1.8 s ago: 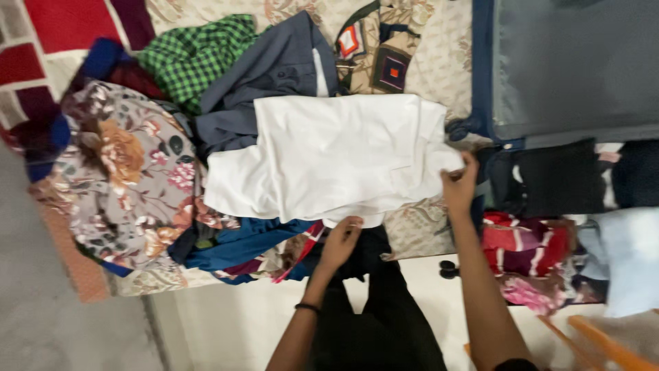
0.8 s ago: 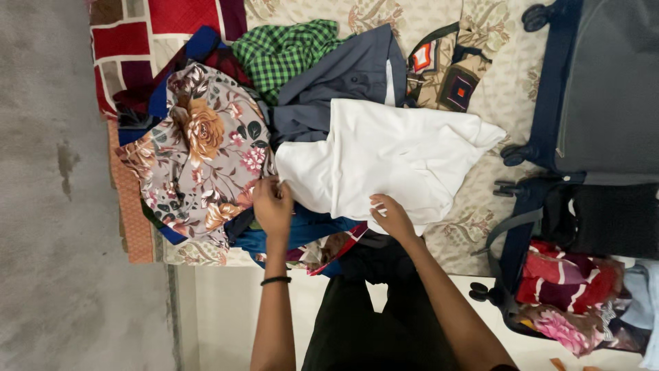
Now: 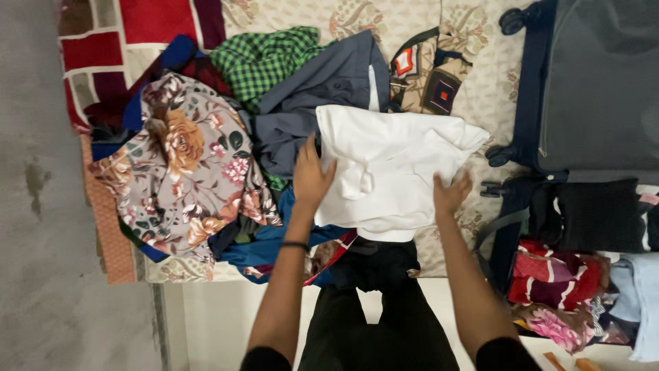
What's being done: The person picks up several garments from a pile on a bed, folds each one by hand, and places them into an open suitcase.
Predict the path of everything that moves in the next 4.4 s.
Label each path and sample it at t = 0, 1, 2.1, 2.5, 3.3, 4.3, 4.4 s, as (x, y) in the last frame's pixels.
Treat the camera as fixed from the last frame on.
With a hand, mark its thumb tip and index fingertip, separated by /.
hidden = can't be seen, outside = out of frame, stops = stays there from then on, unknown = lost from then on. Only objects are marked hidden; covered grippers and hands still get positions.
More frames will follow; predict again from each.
white T-shirt: (386, 170) (378, 173) (356, 169) (349, 165) (364, 178) (370, 220) (381, 227)
left hand: (336, 160)/(311, 133) (448, 146)/(463, 121) (301, 129)/(291, 114) (314, 117)/(307, 112) (326, 161)/(329, 147) (340, 214)/(335, 196) (345, 228)/(342, 211)
right hand: (433, 172)/(469, 166) (442, 232)/(443, 228) (356, 235)/(357, 221) (367, 237)/(363, 224) (395, 161)/(403, 140) (388, 224)/(391, 210) (394, 230)/(397, 219)

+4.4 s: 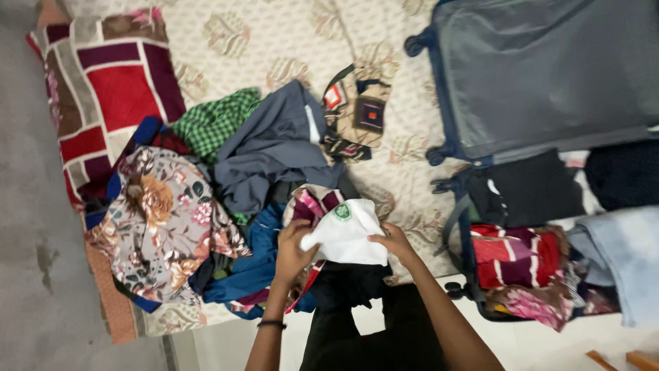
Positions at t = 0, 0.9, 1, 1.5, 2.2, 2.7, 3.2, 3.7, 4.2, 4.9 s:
white T-shirt: (348, 234) (533, 296) (562, 275) (647, 176) (651, 171) (631, 171) stops
gray suitcase strap: (453, 216) (453, 216) (453, 216) (453, 216) (453, 216) (453, 216) (453, 216) (453, 216) (453, 216) (441, 206)
left hand: (317, 244)/(311, 230) (545, 289)/(567, 260) (587, 260)/(592, 226) (594, 172)/(579, 149) (593, 205)/(608, 177) (532, 222)/(544, 193) (474, 180)/(455, 160) (465, 195)/(461, 166) (457, 219)/(452, 192) (450, 207)/(434, 179)
right hand: (370, 238)/(371, 228) (533, 298)/(525, 259) (562, 283)/(559, 253) outside (620, 184)/(644, 167) (594, 230)/(624, 215) (581, 280)/(612, 278) (509, 294)/(498, 293) (499, 298)/(491, 300) (497, 312)/(487, 309)

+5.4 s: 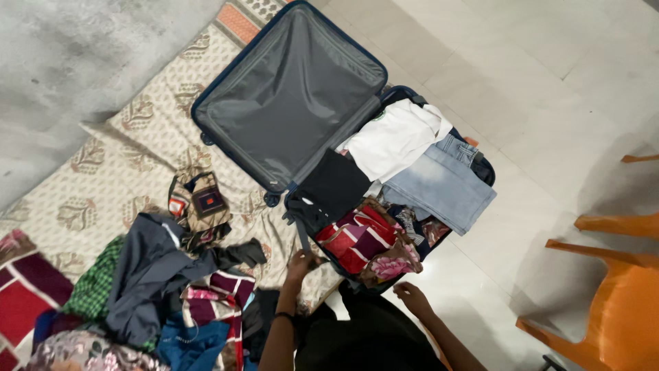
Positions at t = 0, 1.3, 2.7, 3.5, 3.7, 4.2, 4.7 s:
black leggings: (259, 319) (259, 319) (259, 319) (259, 319) (268, 324) (274, 327) (260, 329)
gray suitcase strap: (303, 237) (313, 261) (274, 254) stops
left hand: (310, 249)/(313, 251) (319, 291)/(313, 282) (286, 326)/(271, 325) (300, 340)/(302, 335) (293, 329)/(279, 324) (284, 339)/(271, 335) (236, 341)/(216, 329)
right hand: (391, 285)/(391, 283) (322, 298)/(321, 299) (310, 302)/(302, 290) (269, 294)/(271, 296) (280, 313)/(283, 308) (282, 328)/(282, 324) (260, 317)/(266, 314)

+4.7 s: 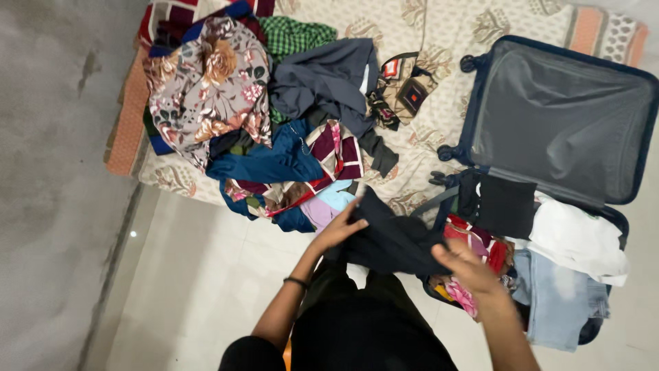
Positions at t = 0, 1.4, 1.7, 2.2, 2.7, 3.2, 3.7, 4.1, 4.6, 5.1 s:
black leggings: (389, 239) (415, 234) (433, 229) (422, 226) (415, 208) (404, 195) (507, 168) (545, 152) (455, 141) (399, 160)
left hand: (365, 220)/(356, 193) (405, 236)/(407, 214) (402, 228)/(399, 207) (384, 219)/(380, 209) (371, 205)/(372, 177) (361, 154)/(367, 132) (655, 86)/outside (554, 82)/outside (518, 71)/(536, 50) (411, 114)/(399, 94)
right hand: (439, 248)/(426, 246) (473, 265)/(455, 245) (492, 254)/(487, 240) (459, 255)/(465, 224) (491, 219)/(489, 217) (467, 230)/(479, 216) (626, 108)/outside outside (481, 145)/(472, 130) (409, 185)/(419, 178)

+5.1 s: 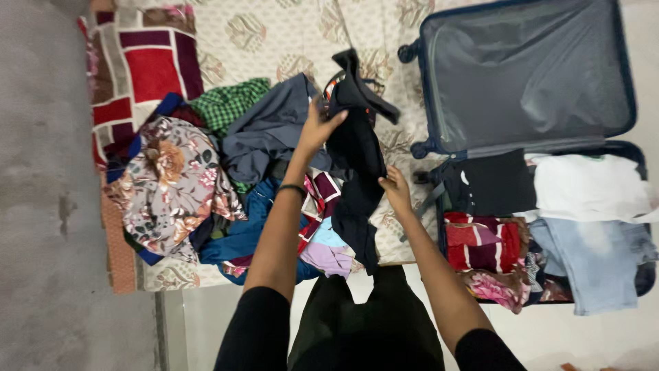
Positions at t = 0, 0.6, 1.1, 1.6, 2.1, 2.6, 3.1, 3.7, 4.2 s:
black leggings: (357, 160) (350, 158) (347, 188) (352, 194) (340, 145) (341, 141) (343, 139) (357, 178) (388, 238)
left hand: (344, 115)/(325, 97) (358, 231)/(351, 225) (370, 303)/(371, 300) (361, 298)/(365, 295) (325, 136)/(313, 136) (340, 165)/(325, 166) (341, 180)/(325, 175) (339, 210)/(335, 201) (364, 241)/(360, 220)
right hand: (379, 176)/(387, 164) (354, 211)/(358, 206) (371, 278)/(368, 273) (371, 315)/(367, 312) (384, 136)/(385, 129) (343, 164)/(353, 161) (346, 177)/(361, 160) (369, 203)/(376, 198) (411, 251)/(410, 245)

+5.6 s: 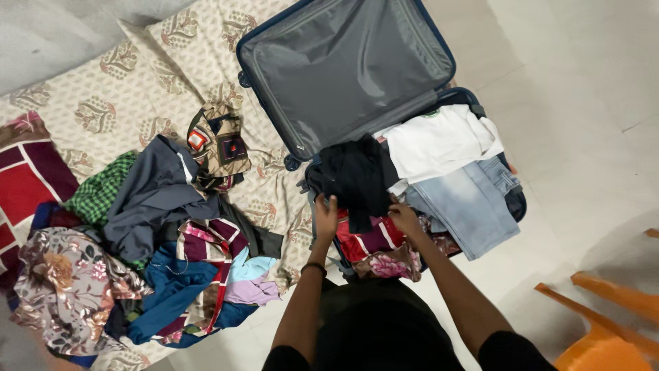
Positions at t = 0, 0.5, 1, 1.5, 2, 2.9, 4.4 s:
teal blue garment: (167, 286) (167, 286) (167, 286) (167, 286) (167, 286) (167, 286) (166, 326)
left hand: (329, 192)/(327, 194) (346, 198)/(341, 190) (352, 196)/(341, 175) (348, 193)/(334, 173) (356, 226)/(343, 200) (293, 311)/(286, 306) (215, 323)/(217, 316)
right hand: (384, 215)/(386, 202) (369, 200)/(360, 182) (355, 200)/(349, 177) (357, 196)/(354, 178) (386, 257)/(384, 237) (363, 267)/(361, 244) (215, 282)/(211, 279)

